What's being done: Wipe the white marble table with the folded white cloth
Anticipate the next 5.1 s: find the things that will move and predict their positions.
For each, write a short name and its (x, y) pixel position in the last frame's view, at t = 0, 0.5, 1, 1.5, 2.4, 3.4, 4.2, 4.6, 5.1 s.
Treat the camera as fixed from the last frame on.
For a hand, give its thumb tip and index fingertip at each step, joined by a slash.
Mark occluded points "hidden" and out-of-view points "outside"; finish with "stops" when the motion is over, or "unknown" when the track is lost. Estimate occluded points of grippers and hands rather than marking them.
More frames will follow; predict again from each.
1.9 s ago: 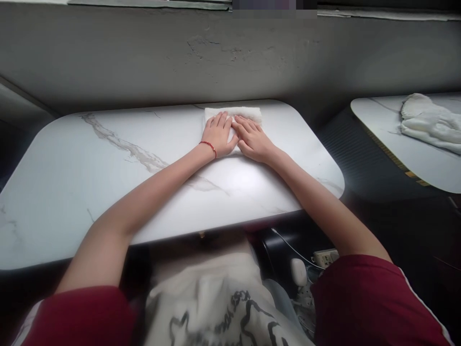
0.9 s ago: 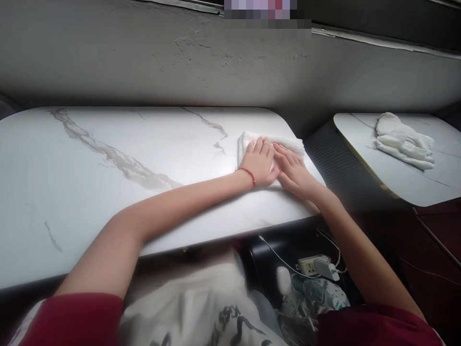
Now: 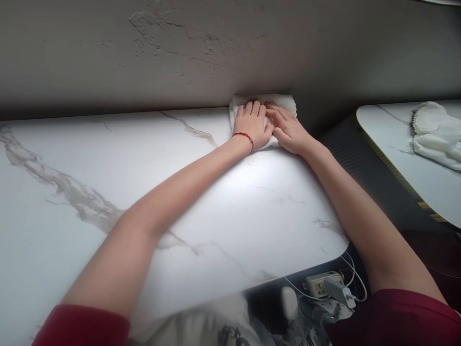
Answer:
folded white cloth: (263, 118) (280, 137) (313, 204) (248, 174) (208, 123) (225, 215) (168, 169) (145, 139) (142, 135)
left hand: (273, 123)/(267, 108) (286, 147)/(279, 126) (321, 225)/(312, 187) (256, 189)/(249, 157) (210, 129)/(207, 113) (230, 234)/(221, 195) (167, 179)/(165, 155) (141, 148)/(139, 127) (139, 146)/(138, 125)
right hand: (268, 125)/(257, 109) (287, 153)/(276, 130) (320, 228)/(313, 198) (257, 191)/(244, 163) (216, 132)/(204, 116) (231, 234)/(219, 202) (172, 182)/(159, 161) (145, 148)/(134, 135) (140, 145)/(133, 129)

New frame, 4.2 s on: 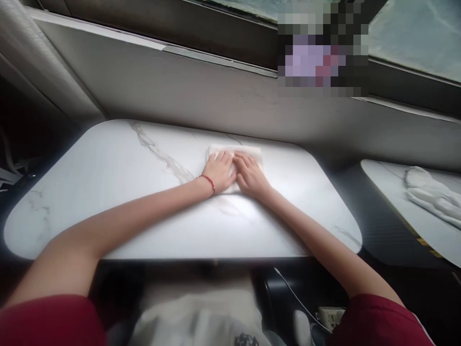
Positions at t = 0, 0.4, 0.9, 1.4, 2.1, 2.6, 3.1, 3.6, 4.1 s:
folded white cloth: (234, 165) (218, 144) (217, 142) (220, 148) (233, 214) (187, 193) (163, 144) (147, 133) (148, 138)
left hand: (234, 171)/(232, 157) (216, 150)/(215, 137) (216, 148)/(215, 135) (217, 156)/(216, 142) (234, 222)/(229, 197) (186, 202)/(183, 179) (159, 154)/(159, 139) (145, 141)/(144, 128) (146, 145)/(145, 132)
right hand: (236, 174)/(228, 160) (218, 150)/(211, 141) (217, 147)/(211, 137) (220, 155)/(216, 147) (236, 226)/(230, 201) (187, 205)/(181, 184) (160, 153)/(158, 140) (146, 142)/(141, 132) (148, 145)/(145, 135)

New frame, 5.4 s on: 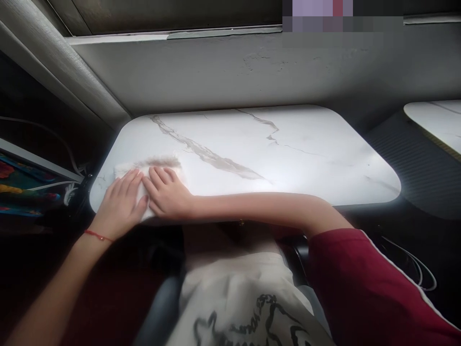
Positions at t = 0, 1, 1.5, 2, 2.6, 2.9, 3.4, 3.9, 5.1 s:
folded white cloth: (146, 185) (137, 137) (149, 122) (155, 127) (236, 178) (241, 159) (233, 123) (235, 113) (251, 127)
left hand: (144, 196)/(146, 172) (136, 142)/(135, 133) (147, 126)/(145, 117) (154, 134)/(152, 123) (237, 189)/(231, 166) (243, 169)/(237, 147) (235, 131)/(229, 116) (236, 121)/(232, 109) (249, 139)/(248, 122)
right hand: (146, 198)/(144, 178) (138, 146)/(135, 134) (148, 127)/(145, 119) (155, 135)/(153, 125) (239, 191)/(227, 166) (245, 169)/(235, 150) (237, 132)/(230, 120) (237, 121)/(231, 111) (252, 139)/(248, 125)

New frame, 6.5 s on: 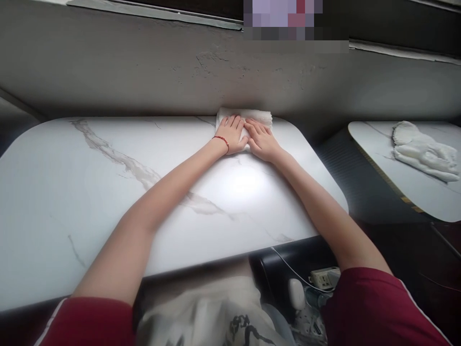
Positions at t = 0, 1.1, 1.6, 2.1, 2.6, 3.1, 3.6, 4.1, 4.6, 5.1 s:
folded white cloth: (244, 128) (271, 162) (307, 202) (292, 152) (258, 125) (260, 125) (268, 186) (260, 182) (217, 135) (212, 129)
left hand: (246, 138)/(242, 121) (273, 177)/(272, 155) (308, 225)/(304, 188) (297, 168)/(291, 144) (262, 137)/(255, 118) (262, 139)/(256, 119) (266, 205)/(265, 174) (257, 201)/(256, 170) (221, 148)/(215, 127) (216, 142)/(209, 122)
right hand: (246, 139)/(240, 124) (276, 179)/(269, 157) (317, 219)/(308, 194) (299, 162)/(289, 147) (265, 132)/(255, 120) (265, 134)/(256, 123) (272, 203)/(268, 172) (264, 199)/(257, 168) (223, 147)/(216, 130) (219, 139)/(210, 125)

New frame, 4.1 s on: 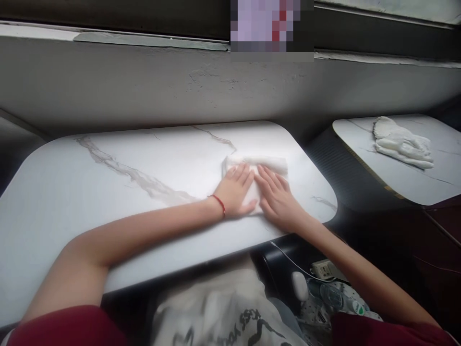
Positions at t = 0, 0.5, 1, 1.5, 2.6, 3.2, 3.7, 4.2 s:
folded white cloth: (256, 183) (214, 142) (208, 136) (217, 173) (189, 219) (141, 165) (116, 149) (122, 167)
left hand: (255, 200)/(252, 172) (218, 154)/(211, 135) (213, 148)/(205, 130) (220, 189)/(212, 165) (190, 232)/(179, 203) (141, 181)/(130, 161) (116, 167)/(106, 150) (110, 180)/(109, 166)
right hand: (261, 197)/(252, 170) (220, 152)/(213, 137) (215, 145)/(207, 133) (224, 187)/(212, 167) (195, 226)/(179, 206) (148, 173)/(135, 159) (124, 158)/(112, 145) (116, 182)/(114, 163)

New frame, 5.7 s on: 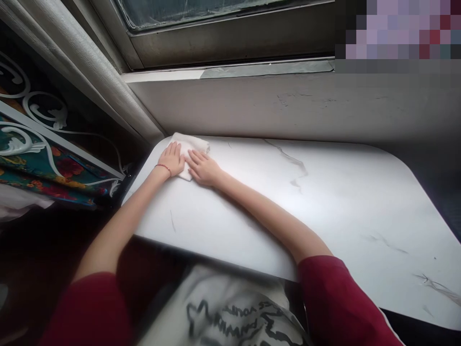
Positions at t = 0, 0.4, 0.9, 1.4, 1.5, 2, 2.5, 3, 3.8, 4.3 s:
folded white cloth: (188, 156) (197, 148) (202, 203) (202, 192) (208, 178) (235, 159) (260, 227) (344, 249) (391, 174) (344, 155)
left hand: (183, 156)/(179, 145) (197, 148)/(192, 137) (199, 204)/(198, 185) (201, 193)/(195, 177) (208, 179)/(202, 164) (231, 165)/(226, 151) (253, 231)/(252, 210) (328, 257)/(335, 232) (387, 182)/(384, 161) (337, 163)/(336, 145)
right hand: (188, 170)/(185, 157) (205, 160)/(200, 150) (198, 229)/(199, 208) (202, 211)/(204, 193) (213, 191)/(213, 180) (246, 174)/(239, 167) (265, 232)/(266, 222) (342, 255)/(358, 245) (395, 177)/(401, 160) (344, 159)/(352, 145)

